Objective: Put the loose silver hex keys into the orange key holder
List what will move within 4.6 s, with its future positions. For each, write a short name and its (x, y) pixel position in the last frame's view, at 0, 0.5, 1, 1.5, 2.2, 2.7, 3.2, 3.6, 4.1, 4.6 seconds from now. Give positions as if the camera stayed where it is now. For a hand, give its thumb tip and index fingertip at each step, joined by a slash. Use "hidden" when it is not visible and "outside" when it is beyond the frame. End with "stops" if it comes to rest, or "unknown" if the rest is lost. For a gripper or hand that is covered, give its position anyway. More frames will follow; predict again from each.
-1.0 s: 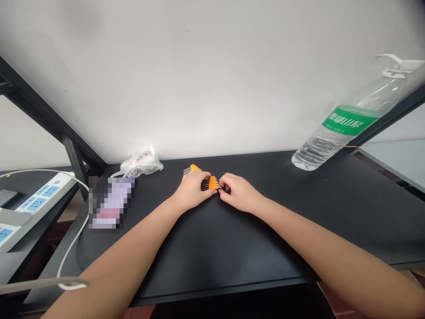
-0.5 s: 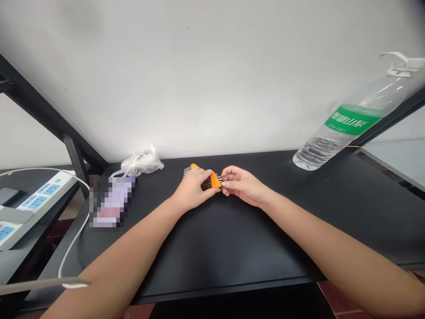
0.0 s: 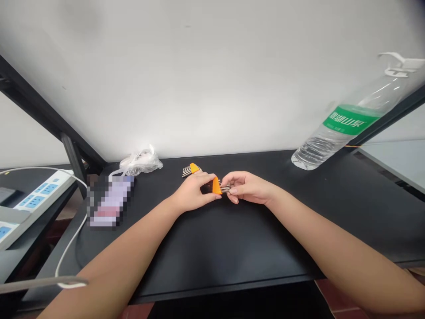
orange hex key holder: (216, 186) (219, 188) (215, 182) (216, 185) (208, 183) stops
bunch of silver hex keys: (224, 189) (227, 187) (224, 180) (227, 182) (228, 187) (227, 190) stops
left hand: (221, 197)/(217, 188) (224, 202)/(220, 194) (219, 192)/(211, 188) (219, 196)/(217, 185) (213, 190)/(211, 181) (214, 190)/(211, 181) (215, 191)/(211, 183) (215, 192)/(211, 182) (215, 192)/(211, 181) (213, 191)/(212, 173)
right hand: (231, 192)/(223, 185) (235, 192)/(236, 188) (231, 181)/(232, 179) (234, 182)/(235, 181) (235, 180)/(235, 179) (232, 182)/(232, 185) (237, 184)/(239, 185) (236, 177)/(229, 174) (244, 180)/(242, 181) (238, 193)/(236, 188)

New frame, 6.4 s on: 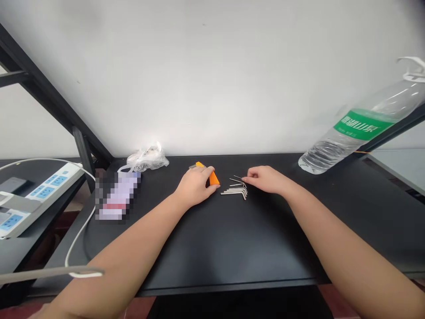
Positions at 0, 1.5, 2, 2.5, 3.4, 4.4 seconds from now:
large silver hex key: (234, 194) (234, 194) (231, 193) (228, 185) (222, 187) (221, 186)
right hand: (243, 180)/(254, 184) (243, 193)/(241, 192) (241, 193)/(242, 198) (239, 186)/(238, 192) (237, 192)/(238, 194) (245, 189)/(245, 191)

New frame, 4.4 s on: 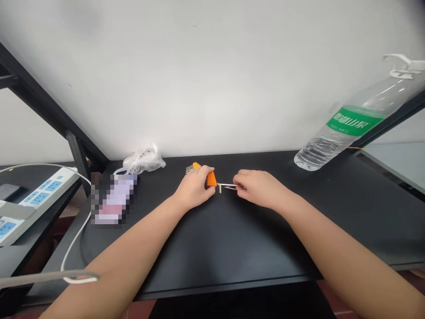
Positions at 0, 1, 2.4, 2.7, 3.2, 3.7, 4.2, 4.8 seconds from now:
long silver hex key: (228, 185) (225, 183) (221, 186) (221, 186) (218, 184) hidden hidden hidden
medium silver hex key: hidden hidden hidden hidden (233, 190) (226, 183) (226, 185) (221, 185)
left hand: (212, 188)/(214, 171) (213, 189)/(214, 174) (217, 191)/(216, 176) (218, 191)/(217, 175) (214, 189)/(214, 173) (215, 190)/(215, 174) stops
right hand: (242, 187)/(243, 190) (233, 184)/(234, 187) (222, 185)/(225, 187) (221, 186)/(223, 189) (243, 192)/(244, 196) (239, 188)/(238, 190) (231, 186)/(229, 189) (223, 184)/(224, 185)

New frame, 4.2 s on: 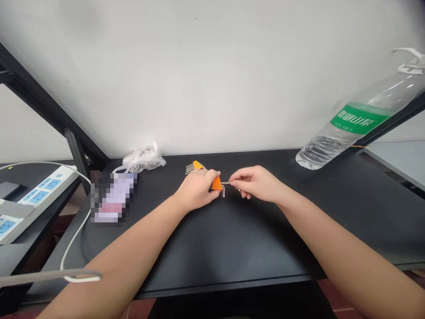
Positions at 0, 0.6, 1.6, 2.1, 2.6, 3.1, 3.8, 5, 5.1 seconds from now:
medium silver hex key: hidden hidden (234, 185) (228, 181) (228, 180) (218, 178) hidden hidden hidden
right hand: (231, 184)/(230, 187) (223, 183)/(224, 183) (245, 188)/(244, 190) (241, 188)/(240, 189) (231, 181)/(230, 183) (224, 180)/(215, 176) (247, 187)/(246, 190) (239, 184)/(238, 186) (240, 185)/(238, 188)

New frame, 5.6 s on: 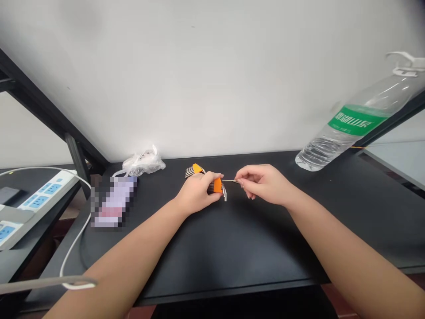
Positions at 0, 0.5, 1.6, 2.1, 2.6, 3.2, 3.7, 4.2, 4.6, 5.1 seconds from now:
small silver hex key: hidden hidden (237, 183) (238, 185) (227, 184) (227, 184) (222, 181) hidden hidden hidden
tiny silver hex key: hidden hidden hidden hidden hidden hidden hidden hidden (238, 186) (227, 181)
right hand: (239, 184)/(238, 186) (232, 181)/(233, 184) (246, 185)/(245, 188) (249, 187)/(249, 191) (238, 189)/(237, 190) (236, 187)/(237, 191) (224, 179)/(225, 183) (237, 182)/(233, 182) (249, 191)/(250, 192) (237, 190)/(237, 188)

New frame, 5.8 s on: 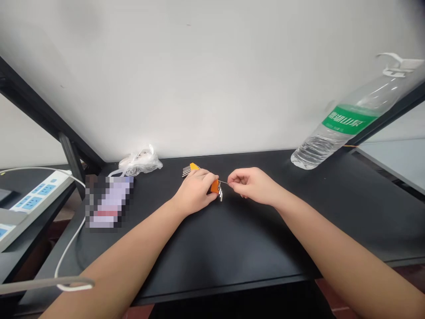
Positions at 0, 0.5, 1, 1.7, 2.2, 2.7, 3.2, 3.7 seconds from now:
orange hex key holder: (214, 187) (215, 188) (215, 188) (216, 188) (218, 194) (218, 193) (218, 191) (236, 181)
left hand: (213, 192)/(219, 181) (213, 193)/(218, 182) (214, 194)/(219, 181) (216, 196)/(220, 182) (220, 202)/(222, 188) (220, 199)/(222, 187) (219, 196)/(220, 187) (201, 176)/(195, 159)
right hand: (233, 188)/(231, 189) (234, 189)/(232, 191) (233, 188)/(232, 189) (224, 183)/(222, 183) (222, 189)/(219, 191) (220, 189)/(225, 186) (217, 190)/(218, 186) (239, 177)/(240, 175)

